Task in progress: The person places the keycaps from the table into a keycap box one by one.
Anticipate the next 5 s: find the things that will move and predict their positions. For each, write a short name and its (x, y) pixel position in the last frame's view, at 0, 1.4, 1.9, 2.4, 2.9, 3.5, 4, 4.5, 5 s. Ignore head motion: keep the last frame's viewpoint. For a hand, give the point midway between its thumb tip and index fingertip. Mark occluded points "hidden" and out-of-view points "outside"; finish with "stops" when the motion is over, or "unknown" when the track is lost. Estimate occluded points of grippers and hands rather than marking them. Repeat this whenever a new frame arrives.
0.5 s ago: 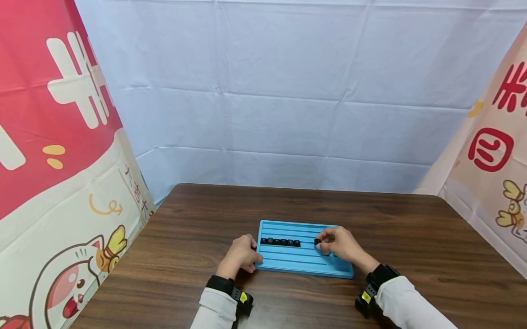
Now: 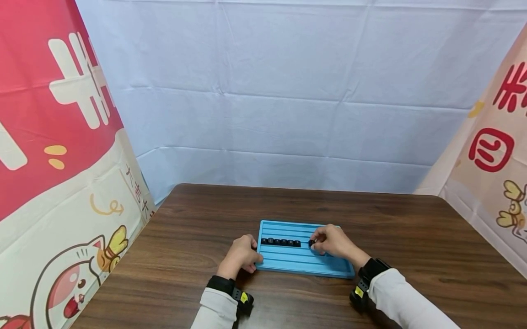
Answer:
right hand: (318, 243) (309, 245) (309, 245) (309, 244) (318, 245) (329, 240) (332, 242) (351, 249) (365, 259)

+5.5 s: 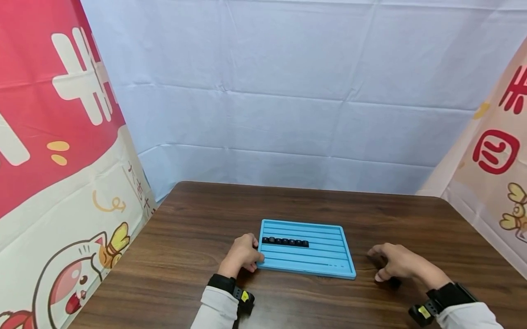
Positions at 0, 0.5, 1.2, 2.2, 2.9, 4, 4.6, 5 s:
black keycap: hidden hidden hidden hidden (385, 246) (376, 250) (373, 249) (368, 249)
right hand: (376, 266) (378, 268) (387, 269) (386, 256) (388, 249) (379, 253) (373, 253) (369, 250)

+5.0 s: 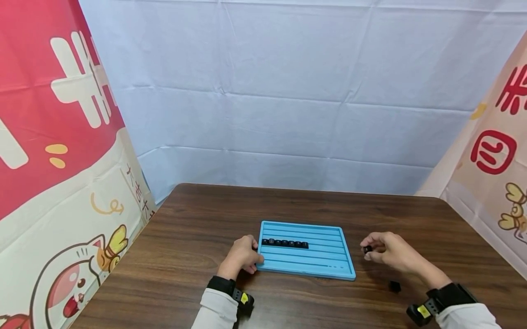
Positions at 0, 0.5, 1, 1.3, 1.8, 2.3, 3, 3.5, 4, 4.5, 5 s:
black keycap: (367, 249) (363, 248) (354, 248) (353, 249) (350, 248) (335, 248) (325, 247) (318, 246) (313, 246) stops
right hand: (368, 251) (365, 247) (359, 250) (358, 251) (354, 249) (341, 248) (331, 248) (324, 246) (319, 246) stops

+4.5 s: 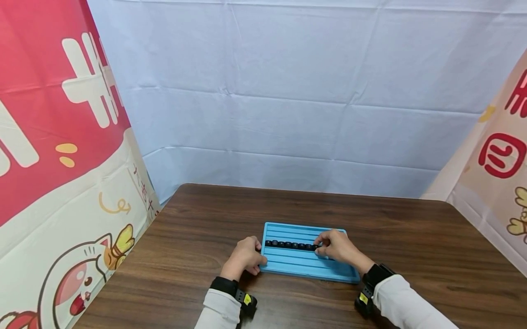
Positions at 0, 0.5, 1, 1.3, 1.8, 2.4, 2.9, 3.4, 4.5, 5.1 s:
right hand: (321, 247) (321, 246) (324, 247) (328, 247) (340, 254) (345, 256) (355, 265) (369, 271) (388, 282) (402, 288)

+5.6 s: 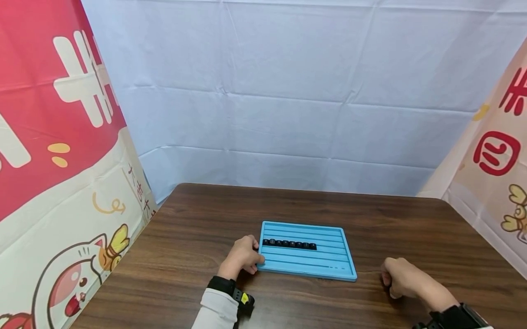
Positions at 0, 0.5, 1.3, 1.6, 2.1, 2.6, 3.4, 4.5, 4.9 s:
black keycap: hidden hidden (394, 264) (392, 263) (386, 260) (381, 257) (375, 253) (366, 248) (366, 249)
right hand: (399, 287) (397, 281) (397, 262) (395, 264) (388, 263) (382, 261) (376, 254) (370, 248) (369, 249)

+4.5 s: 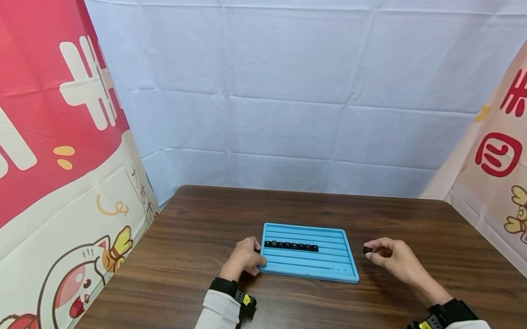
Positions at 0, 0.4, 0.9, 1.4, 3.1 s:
black keycap: (367, 249) (366, 251) (355, 252) (342, 251) hidden
right hand: (371, 250) (370, 250) (358, 252) (346, 251) unknown

